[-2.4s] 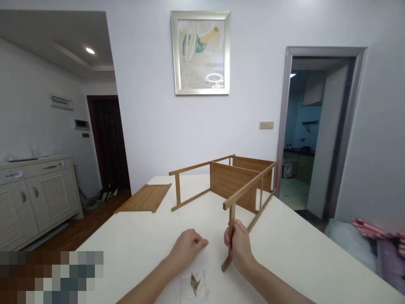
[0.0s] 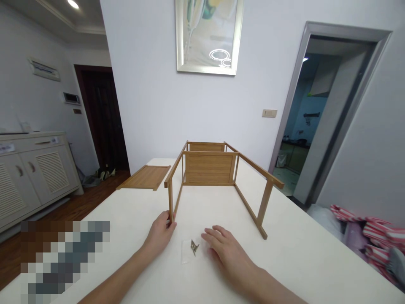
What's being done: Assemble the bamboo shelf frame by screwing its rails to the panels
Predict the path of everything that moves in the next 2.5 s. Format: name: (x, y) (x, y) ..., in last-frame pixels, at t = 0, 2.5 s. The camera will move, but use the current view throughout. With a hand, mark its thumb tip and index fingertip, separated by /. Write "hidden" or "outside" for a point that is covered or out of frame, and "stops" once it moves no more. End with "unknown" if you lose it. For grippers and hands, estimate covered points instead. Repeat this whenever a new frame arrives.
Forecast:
bamboo shelf panel: (146, 177) (146, 197)

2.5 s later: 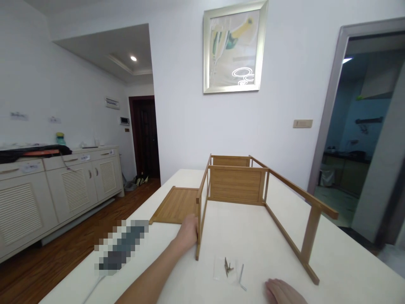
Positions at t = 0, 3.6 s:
bamboo shelf panel: (178, 205) (212, 130)
left hand: (198, 228)/(201, 230) (153, 185)/(142, 168)

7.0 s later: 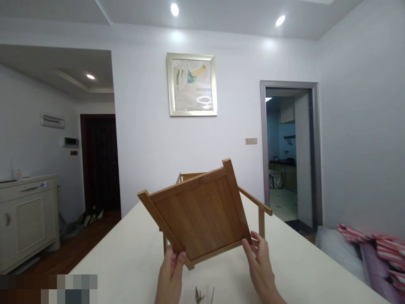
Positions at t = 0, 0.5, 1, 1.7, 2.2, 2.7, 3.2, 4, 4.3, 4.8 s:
bamboo shelf panel: (199, 217) (203, 217) (216, 244) (230, 223) (223, 230) (218, 233) (218, 234) stops
left hand: (183, 250)/(181, 241) (195, 261)/(194, 247) unknown
right hand: (245, 239)/(249, 233) (232, 256)/(228, 246) (244, 245)/(242, 239) (259, 234)/(259, 229) (261, 234)/(261, 225) (256, 236)/(257, 228) (254, 237)/(254, 230) stops

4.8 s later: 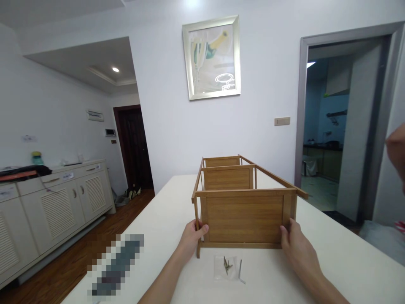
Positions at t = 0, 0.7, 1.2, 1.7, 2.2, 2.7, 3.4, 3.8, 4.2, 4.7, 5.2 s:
bamboo shelf panel: (246, 219) (245, 218) (239, 220) (236, 219) stops
small screw: hidden hidden hidden hidden hidden hidden hidden (240, 268) (261, 262) (303, 250) (291, 247)
right hand: (283, 225)/(286, 218) (283, 227)/(288, 215) (299, 227)/(293, 221) (292, 242)/(284, 232) (288, 248)/(285, 249) (283, 243)/(283, 247) (231, 266)/(226, 260) (240, 251)/(238, 255) (267, 261)/(259, 261) (309, 248)/(302, 250) (297, 249)/(290, 249)

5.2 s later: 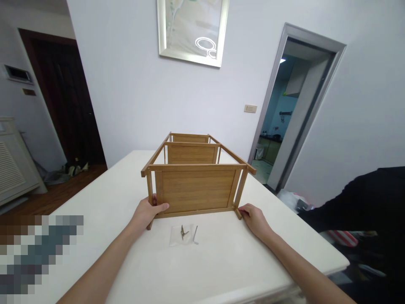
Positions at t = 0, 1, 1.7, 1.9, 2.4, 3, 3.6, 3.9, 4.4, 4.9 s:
right hand: (243, 211)/(238, 211) (242, 212)/(238, 202) (244, 212)/(238, 204) (245, 210)/(240, 205) (237, 213)/(232, 206) (237, 212)/(233, 209) (245, 213)/(234, 207) (244, 211)/(235, 208) (243, 210)/(244, 208) (243, 210)/(243, 208)

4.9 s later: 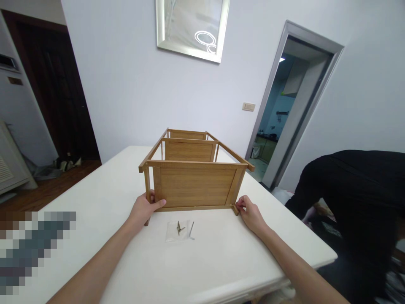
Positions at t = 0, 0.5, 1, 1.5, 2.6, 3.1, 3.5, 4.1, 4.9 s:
left hand: (168, 199)/(159, 195) (169, 202)/(161, 195) (169, 201)/(161, 195) (169, 201)/(160, 195) (167, 203)/(160, 196) (167, 203)/(160, 197) (168, 203)/(160, 198) (167, 203)/(160, 197) (160, 202)/(155, 195)
right hand: (240, 207)/(239, 204) (241, 208)/(238, 206) (243, 213)/(230, 205) (243, 213)/(232, 207) (239, 207)/(237, 201) (238, 210)/(231, 206) (234, 207)/(230, 209) (240, 209)/(238, 204) (235, 210)/(232, 211)

